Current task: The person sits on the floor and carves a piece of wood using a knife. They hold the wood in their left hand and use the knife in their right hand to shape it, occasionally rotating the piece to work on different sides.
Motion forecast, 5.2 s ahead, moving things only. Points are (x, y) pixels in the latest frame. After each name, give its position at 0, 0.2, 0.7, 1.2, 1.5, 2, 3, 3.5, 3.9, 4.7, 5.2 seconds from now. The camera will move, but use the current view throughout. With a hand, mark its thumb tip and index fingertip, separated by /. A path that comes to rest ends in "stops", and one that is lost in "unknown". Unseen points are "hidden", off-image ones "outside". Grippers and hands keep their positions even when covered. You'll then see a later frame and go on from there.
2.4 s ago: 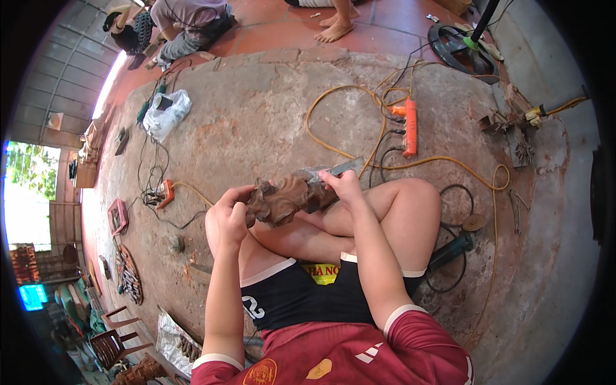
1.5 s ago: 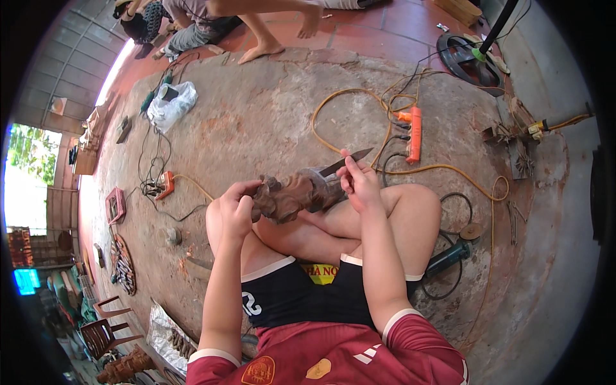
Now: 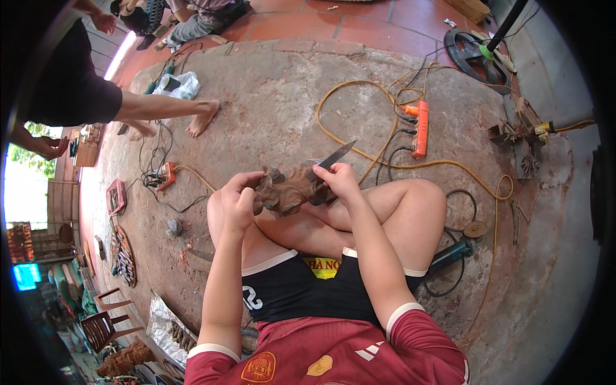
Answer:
right hand: (316, 166)/(318, 172) (316, 165)/(319, 171) (319, 164)/(320, 169) (322, 164)/(325, 170) (319, 165)/(324, 170) (327, 161)/(332, 166) (312, 165)/(315, 171) (316, 162)/(320, 170) (316, 161)/(321, 169) (316, 161)/(319, 160) (313, 163)/(314, 160)

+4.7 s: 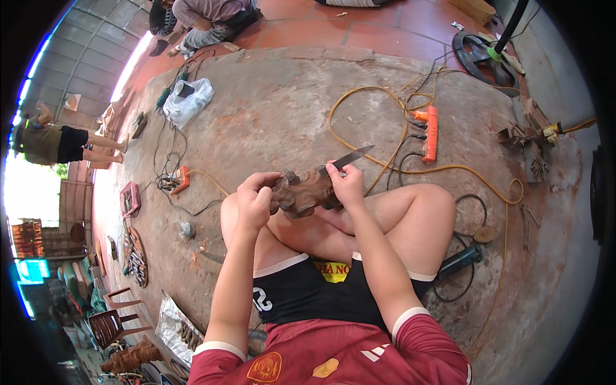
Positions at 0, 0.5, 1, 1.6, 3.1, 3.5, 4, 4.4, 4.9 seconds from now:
flat steel carving knife: (346, 160) (345, 161) (330, 159) (333, 161) (338, 164) (340, 168) (337, 175) stops
left hand: (266, 191)/(277, 176) (267, 189)/(277, 175) (279, 189)/(290, 175) (279, 194)/(289, 179) (267, 181)/(279, 171) (259, 177)/(271, 166) (269, 181)/(280, 171) (269, 186)/(280, 175) (267, 186)/(278, 174)
right hand: (328, 166)/(331, 166) (325, 169)/(326, 165) (310, 162)/(306, 168) (313, 162)/(310, 165) (320, 166)/(319, 174) (322, 171)/(324, 179) (316, 181)/(316, 181) stops

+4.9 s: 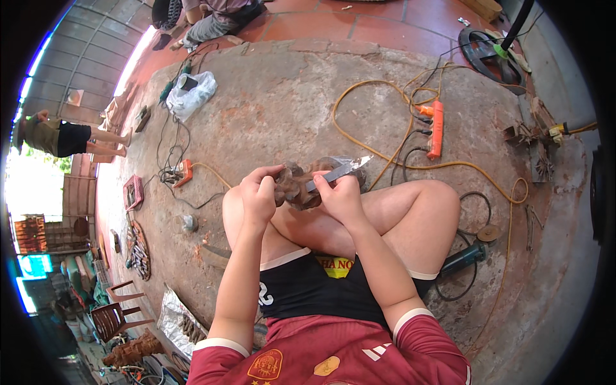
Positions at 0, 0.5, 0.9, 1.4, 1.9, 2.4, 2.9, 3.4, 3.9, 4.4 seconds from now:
flat steel carving knife: (340, 171) (341, 171) (337, 170) (335, 183) (338, 187) (333, 176) (332, 174) (341, 167) (327, 172) (325, 173)
right hand: (317, 177)/(316, 177) (318, 176)/(317, 176) (315, 177)/(314, 175) (312, 183)/(310, 179) (315, 183)/(314, 180) (310, 178)/(309, 174) (311, 178)/(309, 174) (318, 172)/(318, 169) (307, 176)/(304, 174) (303, 180)/(303, 175)

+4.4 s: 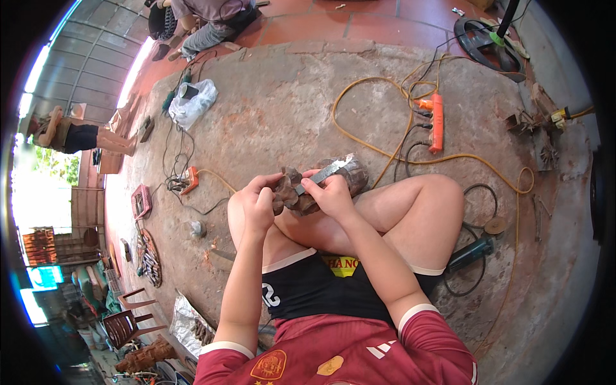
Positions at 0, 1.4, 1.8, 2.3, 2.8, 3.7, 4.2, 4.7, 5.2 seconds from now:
flat steel carving knife: (325, 173) (311, 180) (313, 180) (313, 177) (318, 170) (317, 168) (325, 164) (331, 159) (338, 157)
left hand: (268, 190)/(279, 176) (258, 204)/(270, 183) (257, 209)/(267, 187) unknown
right hand: (305, 181)/(304, 176) (290, 185)/(292, 186) (295, 186)/(296, 184) (294, 185)/(295, 182) (297, 180)/(299, 179) (301, 177)/(307, 184) (310, 173)/(320, 177) (315, 170)/(321, 177) (325, 169)/(333, 175)

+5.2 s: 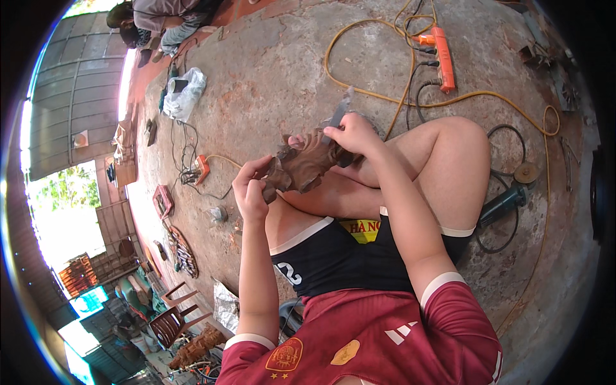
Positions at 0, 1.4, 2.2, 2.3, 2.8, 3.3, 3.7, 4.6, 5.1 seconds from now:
flat steel carving knife: (339, 114) (348, 110) (318, 129) (316, 129) (322, 123) (319, 124) (315, 129) (322, 124) (312, 131)
right hand: (326, 129)/(337, 133) (339, 128)/(351, 131) (296, 148)/(304, 151) (295, 151)/(297, 150) (303, 136)/(313, 145) (295, 141)/(307, 150) (293, 144)/(315, 153) (295, 137)/(313, 149) (291, 144)/(305, 152)

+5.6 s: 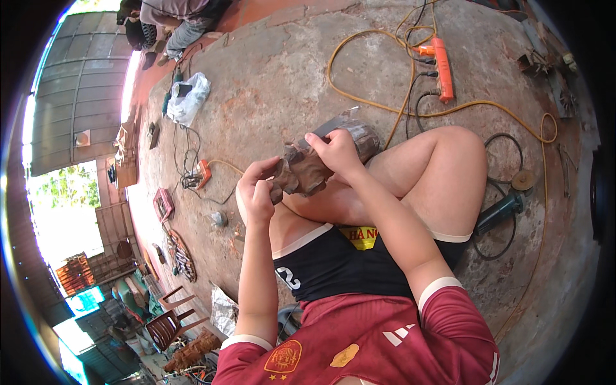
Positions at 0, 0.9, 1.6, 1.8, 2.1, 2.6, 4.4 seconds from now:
flat steel carving knife: (328, 127) (318, 134) (326, 131) (322, 134) (319, 139) (324, 134) (311, 148)
right hand: (307, 133)/(311, 147) (294, 144)/(309, 158) (301, 144)/(314, 154) (297, 151)/(312, 159) (296, 155)/(314, 162) (303, 145)/(319, 154) (292, 160)/(298, 156)

